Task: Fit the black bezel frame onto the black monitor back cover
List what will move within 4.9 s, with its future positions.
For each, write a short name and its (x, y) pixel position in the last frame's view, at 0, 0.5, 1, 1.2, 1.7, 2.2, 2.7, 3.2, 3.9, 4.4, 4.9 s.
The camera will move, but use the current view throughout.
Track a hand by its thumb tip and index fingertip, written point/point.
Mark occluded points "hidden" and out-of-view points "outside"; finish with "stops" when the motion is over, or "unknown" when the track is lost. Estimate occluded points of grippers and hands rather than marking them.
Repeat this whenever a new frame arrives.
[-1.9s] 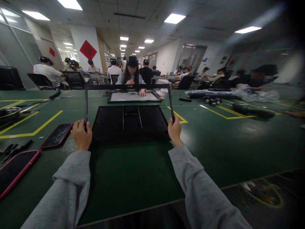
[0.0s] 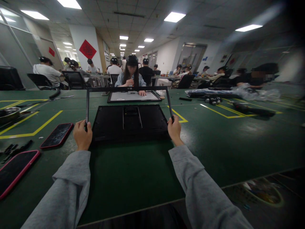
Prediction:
black bezel frame: (128, 88) (128, 90) (128, 90) (128, 90) (127, 77) (127, 76) (128, 92) (128, 96) (129, 99) stops
left hand: (89, 124)/(88, 120) (89, 124)/(88, 120) (90, 124)/(88, 121) (90, 124)/(88, 121) (86, 123)/(82, 118) (85, 123)/(81, 118) (91, 124)/(89, 121) (92, 125)/(90, 123) stops

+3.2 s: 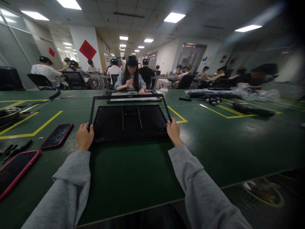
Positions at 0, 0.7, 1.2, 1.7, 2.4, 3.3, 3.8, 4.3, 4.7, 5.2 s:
black bezel frame: (128, 96) (129, 100) (129, 100) (129, 101) (129, 100) (129, 102) stops

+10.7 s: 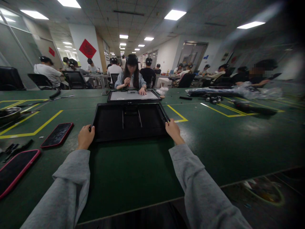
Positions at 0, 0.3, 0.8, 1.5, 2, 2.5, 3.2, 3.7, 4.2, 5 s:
black bezel frame: (129, 102) (129, 102) (129, 103) (129, 103) (129, 103) (129, 103) (129, 103) (129, 103) (127, 93) (128, 80)
left hand: (94, 127)/(91, 125) (94, 127)/(91, 126) (94, 127)/(92, 126) (94, 127)/(91, 125) (94, 127)/(92, 126) (94, 127)/(91, 125) (94, 127)/(91, 126) (94, 127)/(91, 126) (90, 124)/(88, 121) (87, 121)/(84, 116)
right hand: (167, 123)/(169, 121) (167, 123)/(169, 121) (167, 123)/(169, 121) (167, 123)/(169, 121) (167, 123)/(169, 121) (166, 123)/(169, 121) (167, 123)/(169, 121) (167, 123)/(169, 121) (170, 119)/(170, 116) (174, 117)/(175, 111)

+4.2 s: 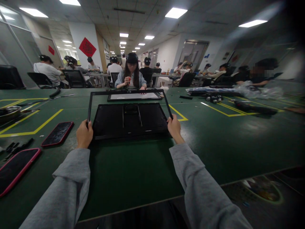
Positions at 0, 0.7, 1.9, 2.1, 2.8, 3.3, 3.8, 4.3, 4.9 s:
black bezel frame: (128, 92) (128, 79) (129, 102) (129, 102) (138, 103) (166, 103) (166, 103) (166, 99) (172, 102)
black monitor back cover: (131, 120) (131, 120) (131, 121) (131, 120) (142, 121) (173, 118) stops
left hand: (90, 123)/(88, 120) (87, 120)/(84, 115) (94, 126)/(92, 125) (94, 126)/(92, 125) (106, 125)/(105, 125) (144, 122)/(141, 121) (112, 128)/(112, 133) (109, 130)/(107, 134) (110, 130)/(108, 135)
right hand: (171, 118)/(170, 115) (174, 116)/(175, 110) (168, 122)/(168, 120) (167, 123)/(168, 120) (169, 118)/(173, 114) (160, 120)/(161, 117) (144, 129)/(147, 125) (148, 125)/(150, 127) (153, 125)/(156, 126)

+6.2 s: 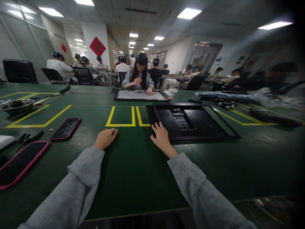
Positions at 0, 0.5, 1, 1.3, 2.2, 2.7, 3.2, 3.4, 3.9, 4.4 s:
black bezel frame: (181, 105) (169, 105) (161, 105) (149, 105) (143, 104) (144, 75) (142, 79) (142, 80) (140, 82) (138, 99)
black monitor back cover: (182, 123) (172, 125) (159, 126) (142, 126) (137, 124) stops
left hand: (118, 131)/(115, 135) (133, 132)/(134, 130) (122, 126)/(122, 128) (105, 123)/(105, 125) (107, 126)/(104, 121) (95, 118)/(89, 109) (95, 119)/(93, 117) (96, 119)/(95, 119) (96, 120)/(97, 120) (97, 122)/(96, 121)
right hand: (153, 134)/(152, 126) (139, 144)/(137, 132) (140, 138)/(136, 131) (159, 126)/(158, 121) (182, 128)/(182, 126) (190, 118)/(192, 114) (188, 119)/(188, 116) (188, 120)/(188, 116) (186, 120)/(186, 116) (177, 123)/(177, 121)

